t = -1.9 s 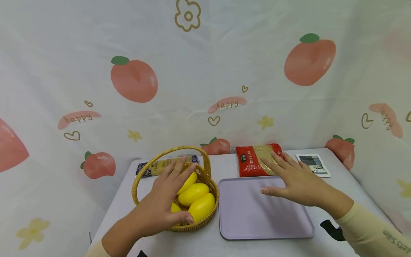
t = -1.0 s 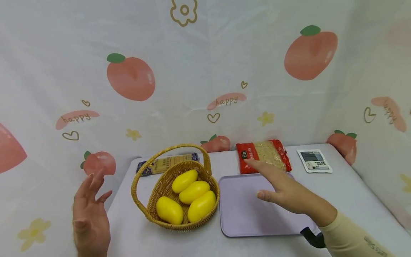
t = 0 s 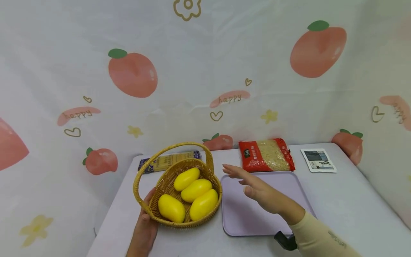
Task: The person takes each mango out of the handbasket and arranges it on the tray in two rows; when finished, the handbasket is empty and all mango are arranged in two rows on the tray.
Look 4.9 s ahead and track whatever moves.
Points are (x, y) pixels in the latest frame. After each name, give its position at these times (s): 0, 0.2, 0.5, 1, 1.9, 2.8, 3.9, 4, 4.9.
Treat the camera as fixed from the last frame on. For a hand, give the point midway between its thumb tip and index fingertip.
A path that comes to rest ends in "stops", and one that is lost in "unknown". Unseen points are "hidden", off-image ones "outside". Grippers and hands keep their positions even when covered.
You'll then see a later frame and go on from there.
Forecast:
yellow mango: (204, 205) (204, 205) (204, 205) (204, 205) (195, 209) (189, 212) (190, 211) (190, 211) (200, 199)
left hand: (148, 196) (151, 197) (157, 199) stops
right hand: (229, 176) (224, 174) (219, 170) (204, 174) (182, 209) (184, 213) (188, 214) (187, 214) (200, 201)

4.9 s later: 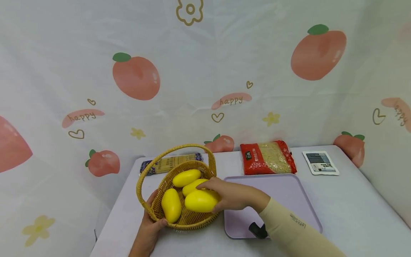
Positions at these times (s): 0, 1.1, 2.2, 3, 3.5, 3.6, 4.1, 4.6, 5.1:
yellow mango: (202, 201) (240, 183) (249, 187) stops
right hand: (202, 203) (240, 185) (249, 188) (247, 186) (247, 186) (247, 186) (246, 183) (247, 175) (243, 169)

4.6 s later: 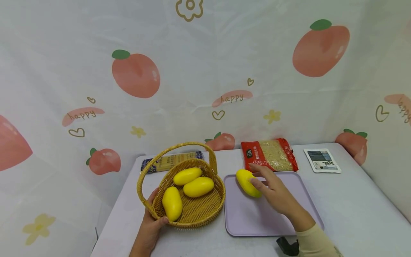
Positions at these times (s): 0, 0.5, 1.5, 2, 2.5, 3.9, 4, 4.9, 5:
yellow mango: (198, 187) (198, 187) (198, 187) (198, 187) (198, 187) (192, 197) (193, 197) (193, 191) (195, 191)
right hand: (248, 173) (244, 167) (214, 171) (207, 167) (195, 173) (189, 200) (189, 199) (190, 193) (192, 193)

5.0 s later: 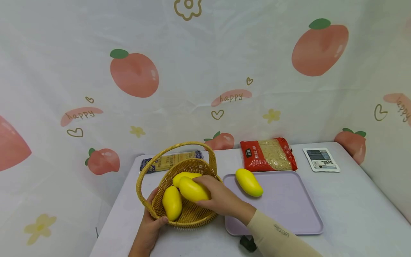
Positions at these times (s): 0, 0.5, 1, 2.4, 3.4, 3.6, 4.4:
yellow mango: (195, 191) (205, 194) (225, 193) (273, 175) (273, 181) stops
right hand: (191, 192) (202, 195) (223, 197) (272, 176) (273, 182) stops

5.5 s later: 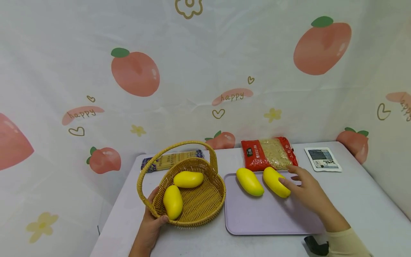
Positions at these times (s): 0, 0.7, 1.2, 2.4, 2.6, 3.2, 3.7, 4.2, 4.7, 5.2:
yellow mango: (188, 179) (188, 179) (188, 179) (188, 179) (188, 179) (188, 179) (186, 180) (184, 184) stops
right hand: (282, 174) (279, 167) (257, 173) (207, 170) (202, 169) (187, 168) (180, 180) (182, 186) stops

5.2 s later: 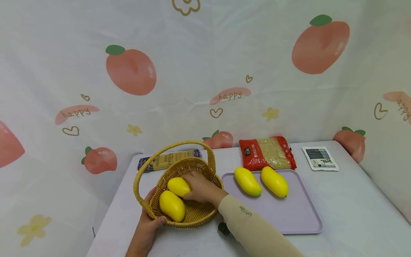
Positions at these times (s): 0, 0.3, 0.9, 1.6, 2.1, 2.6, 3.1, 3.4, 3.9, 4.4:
yellow mango: (181, 187) (181, 189) (182, 190) (183, 188) (191, 188) (209, 191) (233, 200) (243, 208) (252, 215) (253, 214)
right hand: (179, 188) (179, 191) (181, 190) (183, 189) (192, 190) (208, 193) (230, 203) (240, 210) (249, 220) (252, 218)

